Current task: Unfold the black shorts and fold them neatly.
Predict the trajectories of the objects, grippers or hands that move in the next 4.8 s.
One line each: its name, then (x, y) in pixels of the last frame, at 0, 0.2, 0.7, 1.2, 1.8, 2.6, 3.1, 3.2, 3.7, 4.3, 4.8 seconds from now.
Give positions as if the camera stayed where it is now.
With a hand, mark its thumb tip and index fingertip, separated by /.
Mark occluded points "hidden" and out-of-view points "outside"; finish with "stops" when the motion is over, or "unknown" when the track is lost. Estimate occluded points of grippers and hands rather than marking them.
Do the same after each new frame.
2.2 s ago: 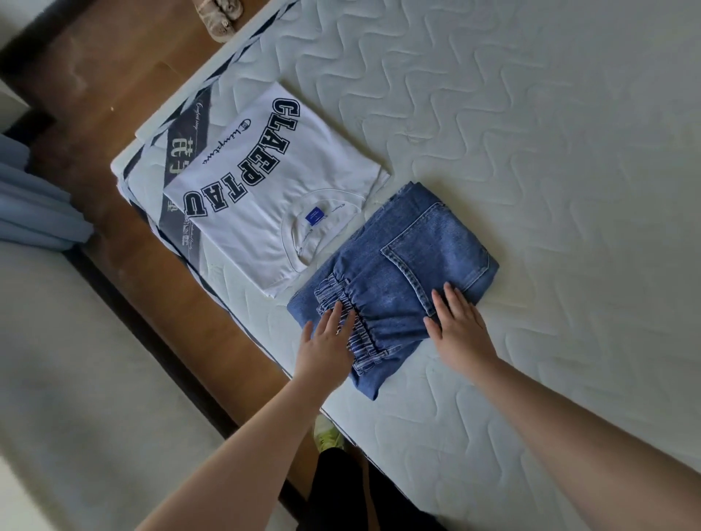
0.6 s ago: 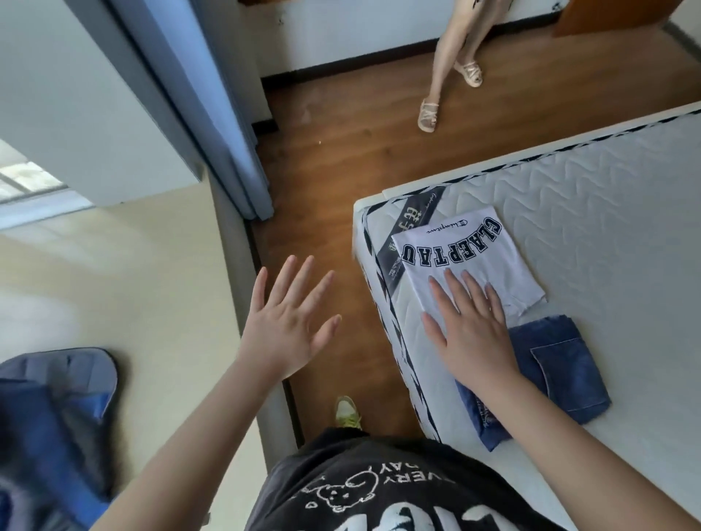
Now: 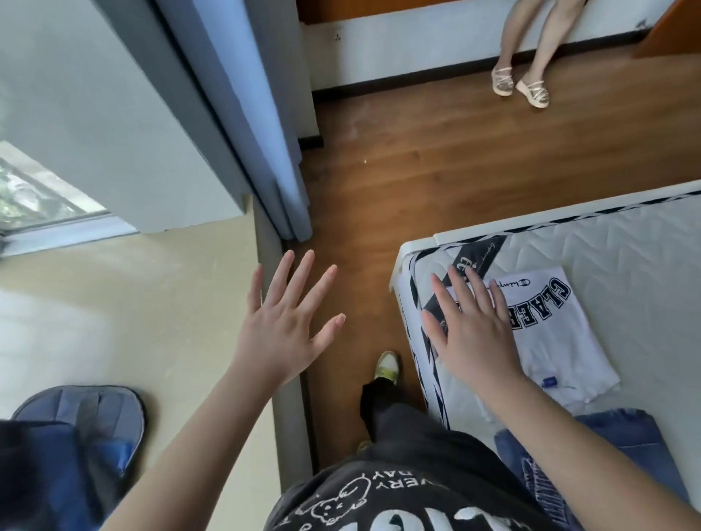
left hand: (338, 314)/(328, 270) (357, 247)/(348, 209) (373, 128)/(368, 102) (402, 43)/(412, 26) outside outside outside outside outside outside outside
right hand: (430, 310)/(440, 282) (436, 254)/(446, 236) (432, 145)/(445, 135) (441, 76)/(463, 74) (562, 52)/(585, 60) outside outside outside outside outside outside

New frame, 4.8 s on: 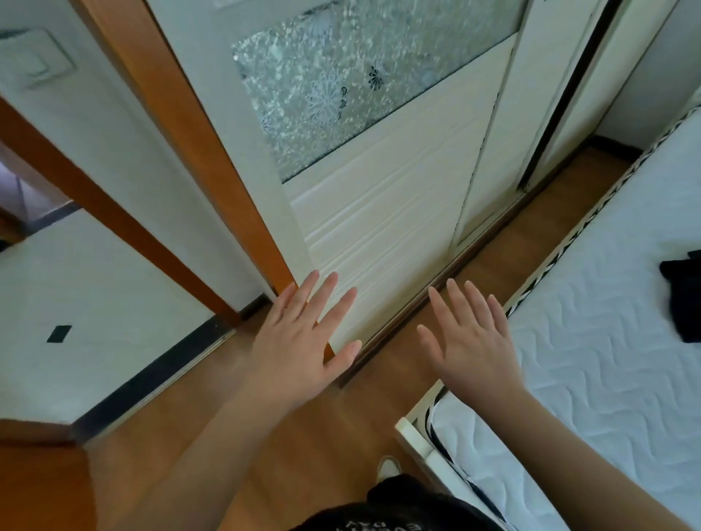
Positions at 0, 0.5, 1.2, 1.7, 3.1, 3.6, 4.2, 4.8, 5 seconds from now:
left hand: (359, 340)/(349, 289) (388, 253)/(399, 219) (513, 200)/(522, 176) (641, 166)/(665, 136) outside outside outside (656, 282)/(699, 292) (663, 270)/(693, 288)
right hand: (424, 323)/(435, 289) (435, 269)/(455, 253) (538, 230)/(568, 222) (686, 195)/outside outside outside outside (669, 307)/outside (675, 319)/(698, 328)

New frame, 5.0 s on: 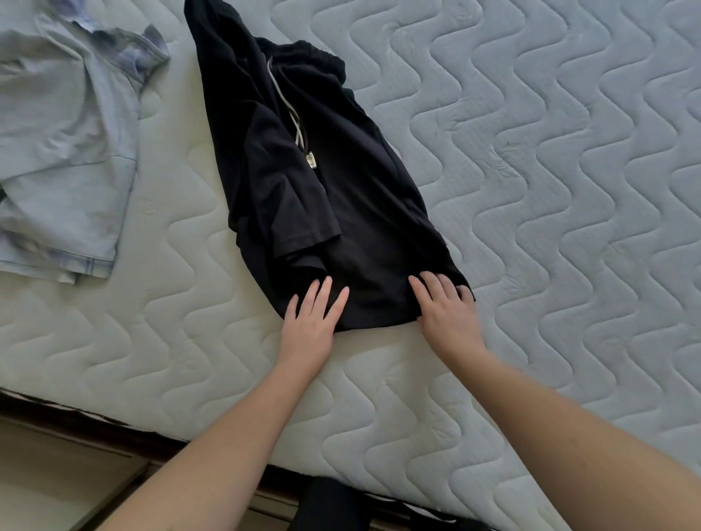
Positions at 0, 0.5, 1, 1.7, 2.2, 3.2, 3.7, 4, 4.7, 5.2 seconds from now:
black drawstring shorts: (326, 188) (326, 217) (336, 258) (346, 272) (353, 270) (396, 307) (532, 285) (688, 180) (671, 283) outside
left hand: (321, 334)/(339, 290) (322, 335)/(334, 318) (353, 358)/(353, 324) (265, 138)/(257, 104) (244, 113)/(234, 105) (285, 187)/(208, 158) unknown
right hand: (423, 313)/(417, 278) (451, 339)/(450, 337) (444, 352)/(439, 315) (359, 180)/(361, 141) (345, 133)/(343, 104) (585, 247)/(609, 228) unknown

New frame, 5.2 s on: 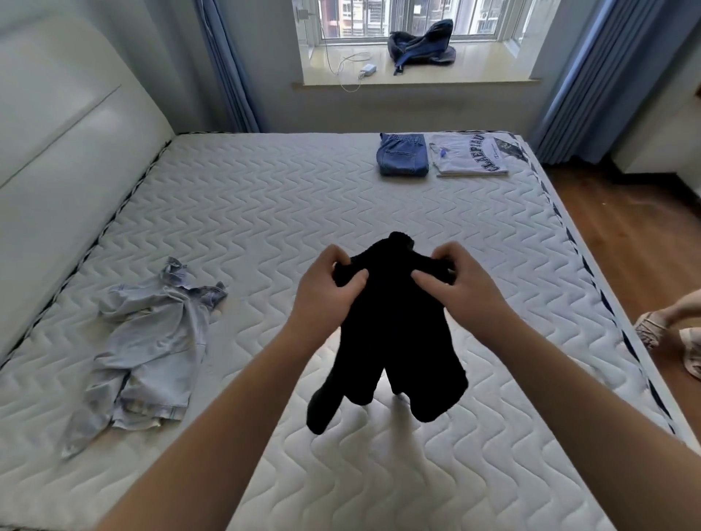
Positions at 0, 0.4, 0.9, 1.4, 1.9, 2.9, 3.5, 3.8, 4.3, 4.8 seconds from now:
black drawstring shorts: (391, 326) (382, 317) (379, 325) (398, 340) (404, 335) (380, 325) (414, 351) (420, 400) (360, 410) (347, 398)
left hand: (364, 272)/(348, 275) (384, 263)/(362, 269) (366, 282)/(362, 261) (342, 322)/(364, 258) (403, 298)/(399, 283) (365, 272)/(367, 260) (346, 346)/(353, 318) (340, 388)/(333, 374) (276, 406)/(270, 397) (252, 389)/(249, 377)
right hand: (413, 272)/(430, 266) (410, 281)/(390, 262) (418, 300)/(431, 268) (397, 295)/(414, 277) (431, 309)/(430, 286) (455, 331)/(445, 337) (519, 351)/(521, 341) (504, 365)/(507, 360) (395, 355)/(395, 352) (358, 329)/(359, 330)

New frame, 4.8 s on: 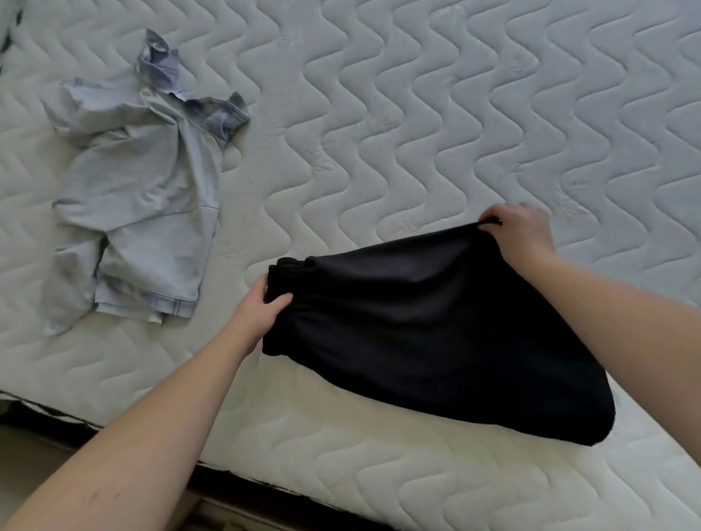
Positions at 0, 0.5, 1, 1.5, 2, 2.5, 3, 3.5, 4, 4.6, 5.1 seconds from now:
black drawstring shorts: (438, 332) (446, 332) (452, 333) (459, 327) (453, 326) (437, 320) (447, 325) (457, 326) (458, 326) (457, 345) (433, 346)
left hand: (292, 296)/(287, 276) (306, 326)/(268, 285) (469, 253)/(454, 225) (481, 227)/(475, 215) (491, 253)/(486, 221) (411, 419)/(430, 380) (426, 408)/(426, 377) (470, 284)/(469, 259) (489, 227)/(476, 220) (489, 295)/(495, 284) (460, 367)/(474, 362)
right hand: (482, 225)/(482, 224) (512, 264)/(529, 243) (582, 299)/(601, 297) (601, 284)/(613, 283) (562, 381)/(566, 376) (574, 416)/(573, 397) (582, 412)/(610, 404) (604, 300)/(627, 278) (570, 274)/(580, 265) (614, 331)/(604, 324) (603, 379)/(590, 365)

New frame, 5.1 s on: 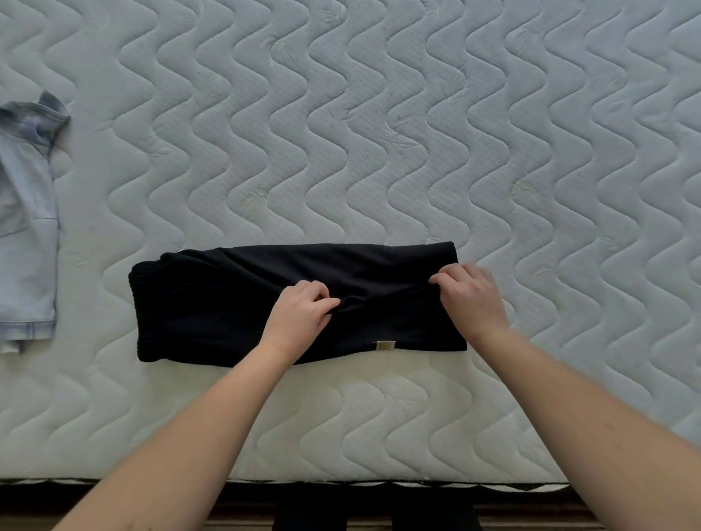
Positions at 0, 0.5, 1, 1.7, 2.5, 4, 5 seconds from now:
black drawstring shorts: (301, 301) (300, 302) (300, 302) (310, 304) (393, 304) (296, 306) (300, 301)
left hand: (325, 313)/(335, 305) (334, 290)/(326, 282) (334, 306)/(324, 271) (325, 313)/(303, 278) (382, 322)/(387, 291) (236, 280)/(237, 275) (252, 274)/(249, 279)
right hand: (453, 290)/(438, 281) (417, 263)/(418, 238) (409, 263)/(421, 230) (427, 276)/(451, 275) (520, 273)/(526, 260) (300, 270)/(302, 244) (343, 283)/(361, 275)

